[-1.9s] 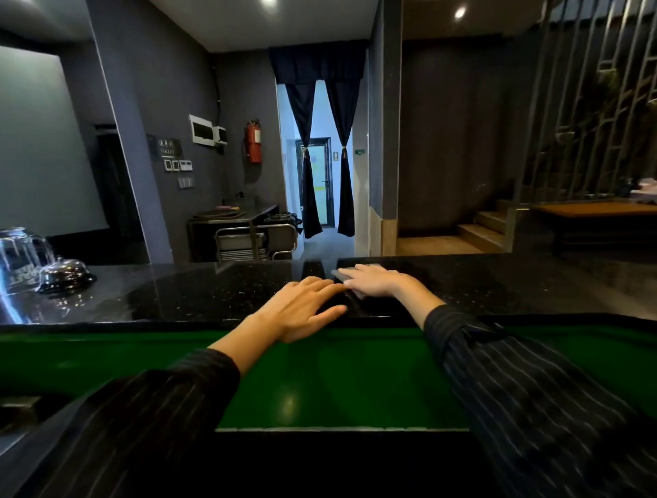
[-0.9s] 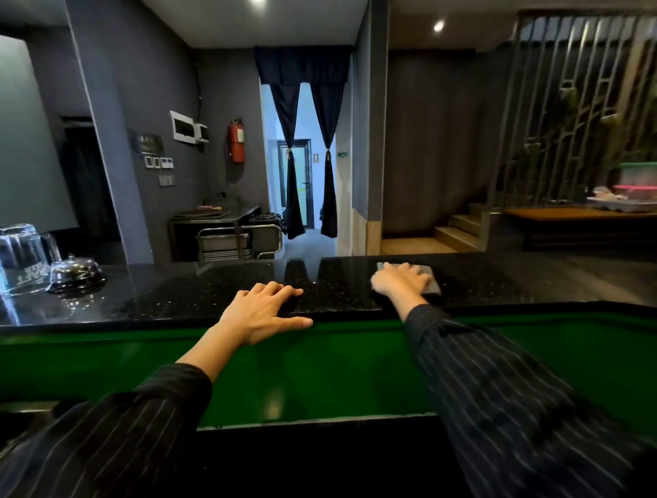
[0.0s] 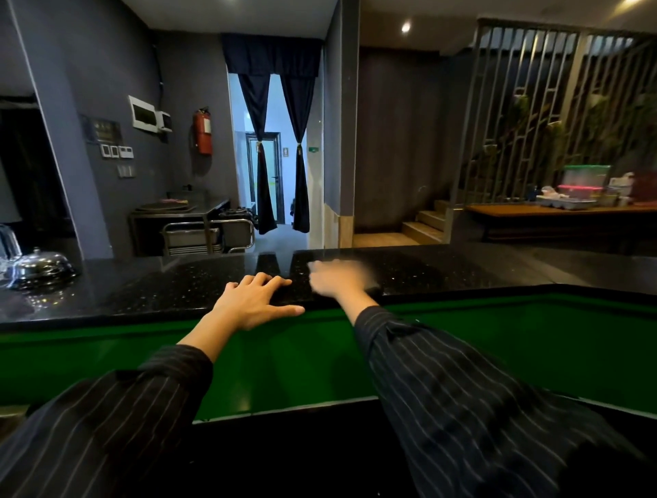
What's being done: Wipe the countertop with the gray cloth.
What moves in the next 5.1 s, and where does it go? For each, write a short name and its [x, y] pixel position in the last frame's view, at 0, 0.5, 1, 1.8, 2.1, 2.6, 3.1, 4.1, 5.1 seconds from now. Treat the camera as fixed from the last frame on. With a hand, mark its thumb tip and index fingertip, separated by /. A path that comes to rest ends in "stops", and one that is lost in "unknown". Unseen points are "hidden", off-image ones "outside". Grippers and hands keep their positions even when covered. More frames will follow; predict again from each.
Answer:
gray cloth: [347, 279] [364, 259] [251, 264] [228, 267] [267, 265] [153, 277] [172, 278] [161, 275] [172, 294]
left hand: [301, 308]/[287, 279] [257, 306]/[262, 278] [257, 306]/[259, 277] [198, 317]/[206, 296] [117, 321]/[115, 293] [125, 319]/[111, 291] [128, 321]/[109, 279] [130, 320]/[107, 279] [126, 323]/[94, 260]
right hand: [316, 278]/[320, 265] [335, 257]/[343, 250] [237, 266]/[237, 256] [213, 267]/[218, 257] [227, 260]/[251, 254] [130, 275]/[139, 269] [130, 281]/[135, 276] [124, 279]/[133, 266] [136, 302]/[144, 280]

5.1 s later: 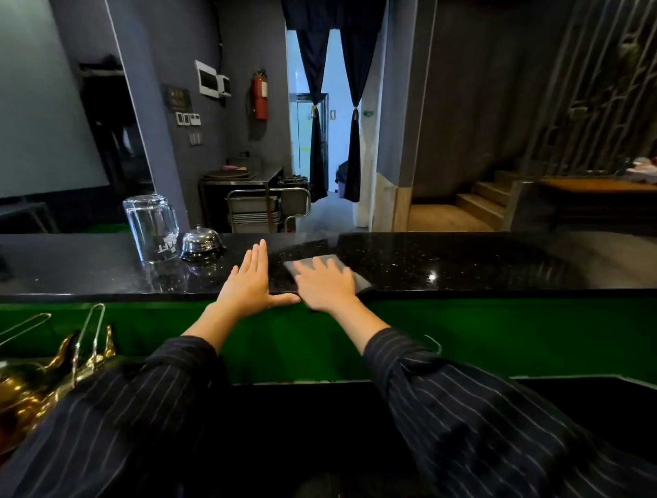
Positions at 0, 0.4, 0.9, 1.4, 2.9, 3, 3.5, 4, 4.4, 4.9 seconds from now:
gray cloth: [326, 275] [454, 280] [503, 266] [458, 260] [385, 242] [389, 245] [352, 240] [382, 241] [311, 237] [305, 253]
left hand: [297, 299]/[261, 241] [356, 299]/[342, 245] [400, 289]/[392, 257] [405, 288]/[394, 262] [400, 290]/[395, 265] [381, 280]/[378, 260] [325, 296]/[327, 268] [322, 297]/[326, 267] [319, 296]/[323, 268] [311, 250]/[303, 240]
right hand: [302, 281]/[299, 260] [423, 275]/[427, 260] [472, 260]/[474, 250] [435, 260]/[429, 247] [366, 246]/[362, 232] [372, 247]/[367, 236] [328, 241]/[331, 230] [356, 236]/[361, 230] [290, 240]/[292, 229] [356, 240]/[351, 237]

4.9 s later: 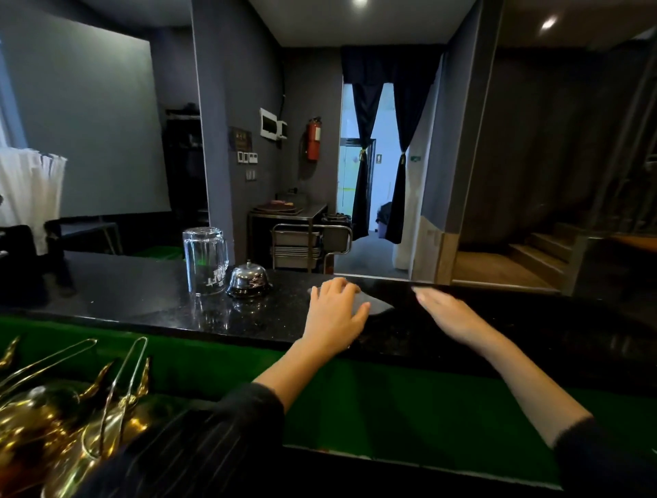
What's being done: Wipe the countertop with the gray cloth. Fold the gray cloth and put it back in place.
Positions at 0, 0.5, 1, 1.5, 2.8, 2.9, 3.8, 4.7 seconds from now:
gray cloth: [359, 304] [345, 276] [328, 300] [413, 318] [526, 452] [509, 461] [261, 360] [229, 315]
left hand: [367, 302]/[357, 288] [368, 284]/[352, 274] [334, 303]/[330, 296] [434, 330]/[425, 311] [492, 435]/[537, 404] [473, 438]/[502, 411] [232, 345]/[212, 325] [223, 312]/[220, 314]
right hand: [418, 295]/[411, 290] [405, 317]/[424, 308] [409, 317]/[424, 312] [463, 317]/[454, 304] [568, 434]/[522, 390] [551, 452]/[501, 409] [299, 340]/[301, 328] [228, 320]/[243, 307]

